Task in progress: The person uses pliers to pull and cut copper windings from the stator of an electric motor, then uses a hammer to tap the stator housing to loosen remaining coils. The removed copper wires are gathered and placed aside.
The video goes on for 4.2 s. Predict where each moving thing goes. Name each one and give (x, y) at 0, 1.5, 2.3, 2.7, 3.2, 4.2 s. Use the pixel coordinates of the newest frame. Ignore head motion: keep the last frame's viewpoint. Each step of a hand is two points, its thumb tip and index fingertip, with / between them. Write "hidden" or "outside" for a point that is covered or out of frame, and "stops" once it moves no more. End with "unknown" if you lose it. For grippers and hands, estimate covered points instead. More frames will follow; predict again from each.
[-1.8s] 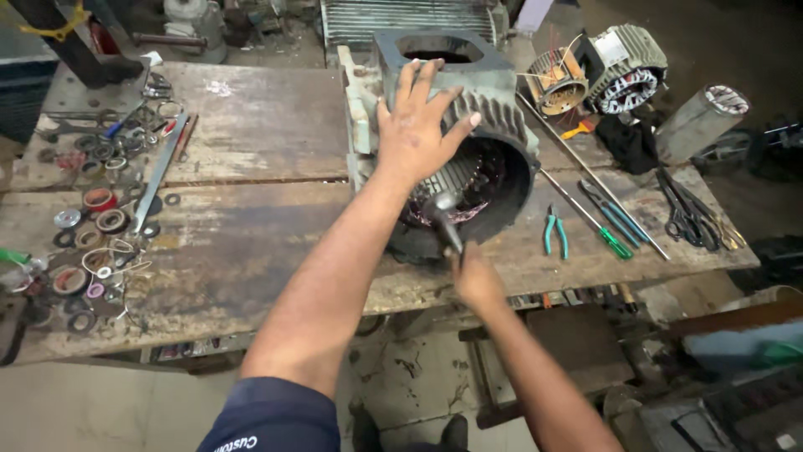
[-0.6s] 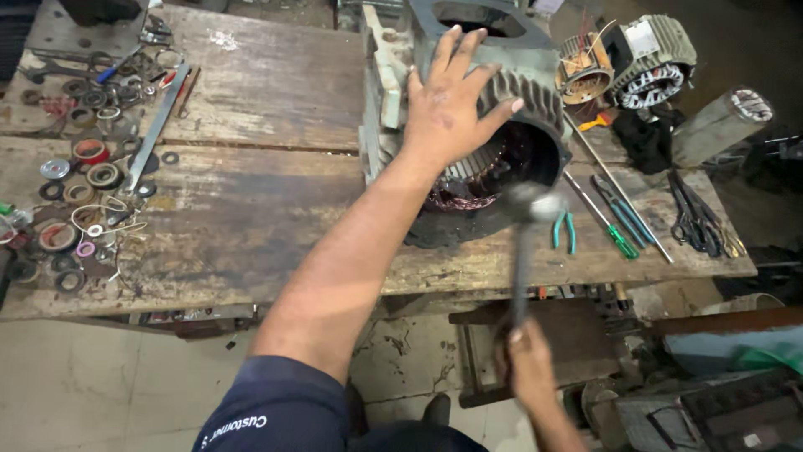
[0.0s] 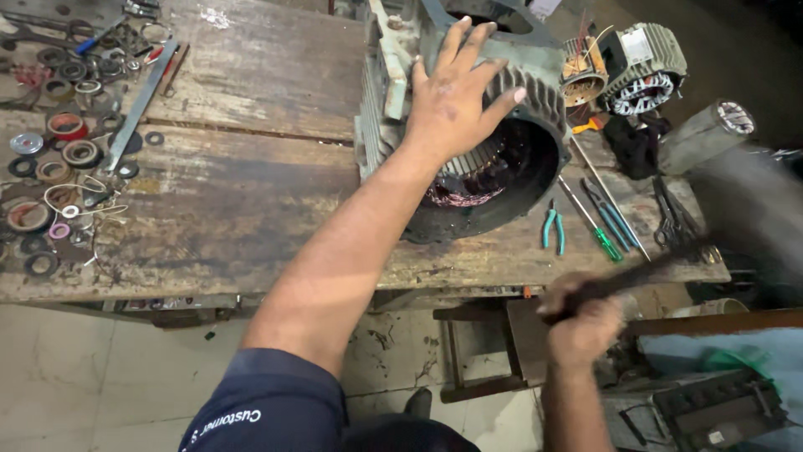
steel hammer: (671, 261) (559, 262) (627, 288) (677, 296) (669, 302) (533, 236)
left hand: (516, 97)/(497, 65) (516, 81)/(501, 37) (495, 86)/(499, 46) (494, 86)/(496, 47) stops
right hand: (569, 295)/(550, 288) (541, 308)/(514, 301) (551, 286)/(528, 286) (558, 290)/(542, 277) (560, 301)/(545, 285) (503, 266)/(502, 262)

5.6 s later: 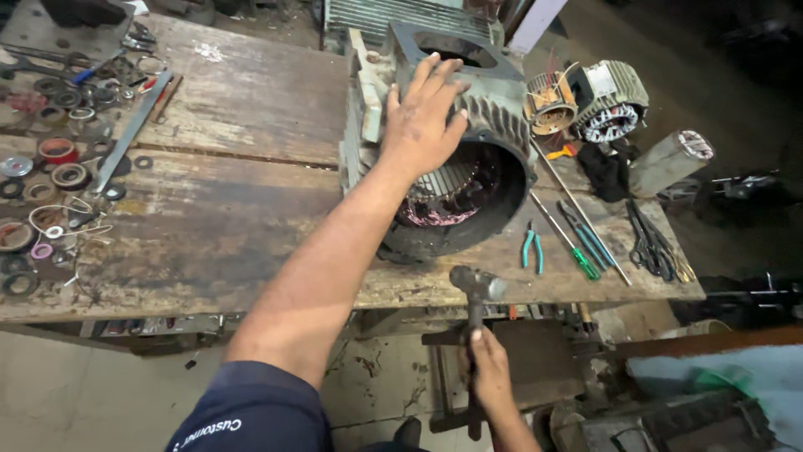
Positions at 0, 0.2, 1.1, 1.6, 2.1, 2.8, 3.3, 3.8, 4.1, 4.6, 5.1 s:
grey finned motor stator housing: (439, 141) (439, 141) (430, 141) (444, 141) (410, 135) (440, 118) (438, 114) (431, 141) (402, 178) (388, 184) (390, 168)
steel hammer: (476, 320) (512, 312) (539, 285) (536, 229) (622, 142) (622, 142) (622, 142) (550, 217) (525, 239) stops
dark round metal bearing cap: hidden hidden hidden hidden hidden hidden (403, 274) (498, 240) (508, 237) stops
left hand: (461, 118)/(464, 86) (461, 118)/(462, 87) (446, 112)/(442, 86) (502, 107)/(483, 85) (503, 122)/(474, 123) (494, 69)/(462, 92) (489, 59)/(458, 82) (493, 157)/(458, 159) (462, 241)/(431, 224) (486, 247)/(436, 198) (342, 136)/(330, 75)
right hand: (490, 327)/(480, 336) (513, 326)/(497, 326) (500, 308)/(497, 300) (484, 253)/(487, 231) (484, 238)/(507, 193) (452, 228)/(448, 218) (400, 284)/(400, 264) (486, 264)/(496, 239) (522, 233)/(532, 212) (470, 113)/(457, 112) (477, 202)/(495, 184)

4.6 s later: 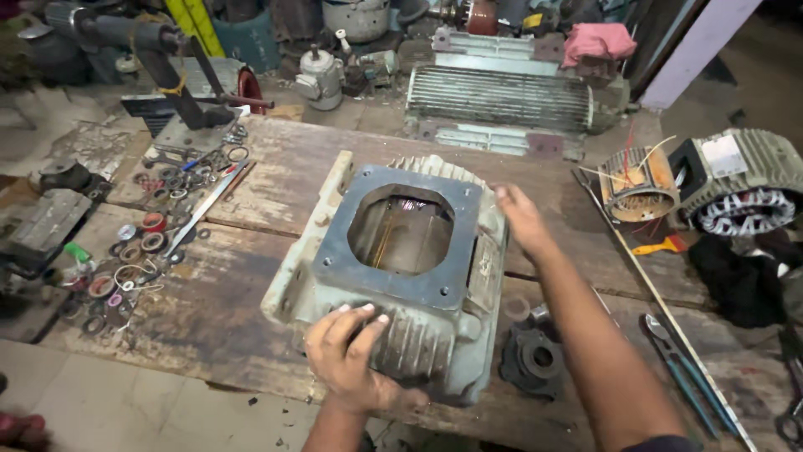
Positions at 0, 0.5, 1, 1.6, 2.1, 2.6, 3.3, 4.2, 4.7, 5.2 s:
grey finned motor stator housing: (395, 276) (398, 258) (406, 242) (392, 250) (380, 297) (384, 304) (413, 265) (434, 249) (428, 246) (430, 226)
left hand: (431, 392)/(380, 319) (312, 236)/(312, 178) (369, 267)/(327, 201) (354, 253)/(293, 220) (320, 237)/(316, 191) (303, 399)/(271, 347) (329, 336)/(307, 272) (436, 348)/(407, 292) (450, 362)/(433, 314) unknown
right hand: (503, 203)/(495, 199) (492, 311)/(522, 291) (513, 257)/(560, 249) (483, 178)/(508, 176) (467, 352)/(495, 339) (474, 385)/(488, 382) (479, 344)/(492, 343) (498, 334)/(538, 295) (505, 340)/(527, 306) (498, 291)/(515, 267)

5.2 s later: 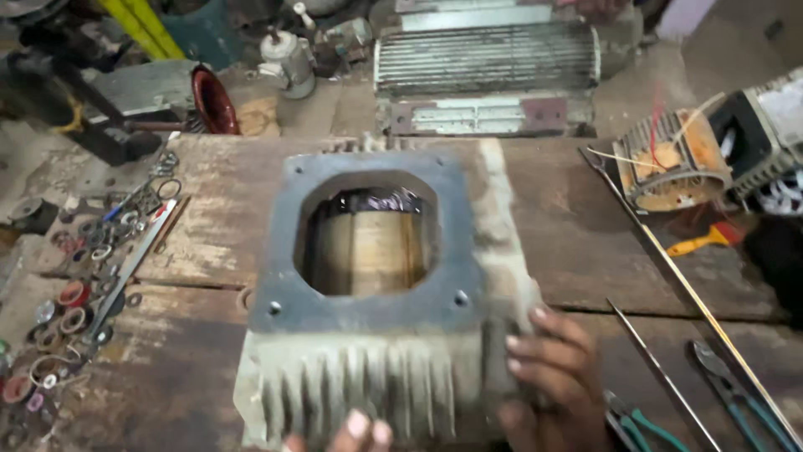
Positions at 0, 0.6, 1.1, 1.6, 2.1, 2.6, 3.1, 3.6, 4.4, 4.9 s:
grey finned motor stator housing: (383, 295) (405, 248) (400, 231) (402, 236) (396, 257) (390, 251) (394, 261) (396, 263) (404, 255) (407, 253)
steel hammer: (621, 429) (621, 429) (621, 429) (621, 429) (621, 429) (587, 392) (567, 368) (578, 379) (463, 445) (521, 400)
dark round metal bearing cap: (550, 449) (550, 449) (456, 427) (407, 422) hidden hidden hidden hidden hidden hidden
right hand: (490, 390)/(513, 349) (529, 373)/(565, 290) outside/(466, 422) (437, 438)/(427, 413) (566, 406)/(598, 345) (500, 271)/(525, 219) (558, 393)/(579, 361) (565, 411)/(575, 399) outside outside/(510, 435)

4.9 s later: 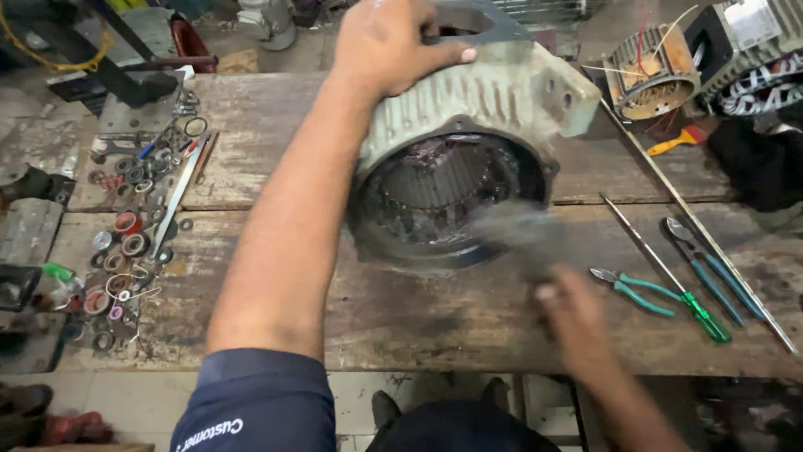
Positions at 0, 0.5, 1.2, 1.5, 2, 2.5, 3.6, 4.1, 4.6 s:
steel hammer: (537, 266) (598, 258) (658, 352) (523, 358) outside hidden (543, 279) (520, 275) (540, 288)
left hand: (471, 60)/(423, 42) (486, 48)/(441, 36) (494, 48)/(451, 33) (504, 48)/(462, 28) unknown
right hand: (541, 293)/(534, 281) (559, 303)/(550, 296) (597, 374)/(589, 347) (520, 398)/(523, 391) (748, 451)/(703, 426) (792, 435)/(768, 405) (539, 328)/(537, 323) (535, 327)/(539, 322) (556, 337)/(570, 339)

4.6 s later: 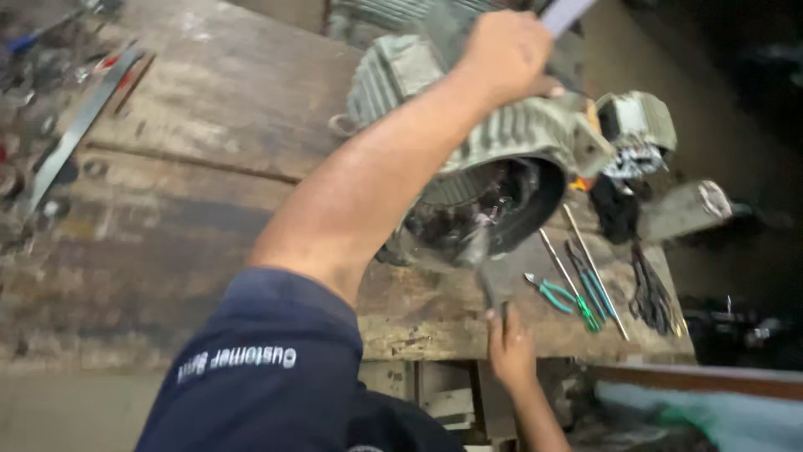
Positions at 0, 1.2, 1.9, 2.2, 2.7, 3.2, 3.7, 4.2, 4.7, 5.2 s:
steel hammer: (487, 289) (565, 295) (511, 282) (521, 281) (512, 274) (488, 291) (443, 276) (412, 283) (481, 291) (553, 357)
left hand: (559, 91)/(534, 53) (552, 101)/(529, 66) (553, 93)/(535, 61) (553, 99)/(534, 63) (545, 100)/(525, 61) (520, 97)/(507, 64) (502, 97)/(468, 63) (503, 96)/(463, 66) (502, 95)/(466, 60) (505, 93)/(467, 59)
right hand: (502, 330)/(506, 331) (553, 340)/(558, 332) (520, 313)/(528, 305) (513, 309)/(526, 292) (502, 316)/(498, 327) (489, 319)/(468, 330) (438, 316)/(430, 305) (429, 313)/(400, 325) (463, 316)/(440, 322) (518, 357)/(485, 344)

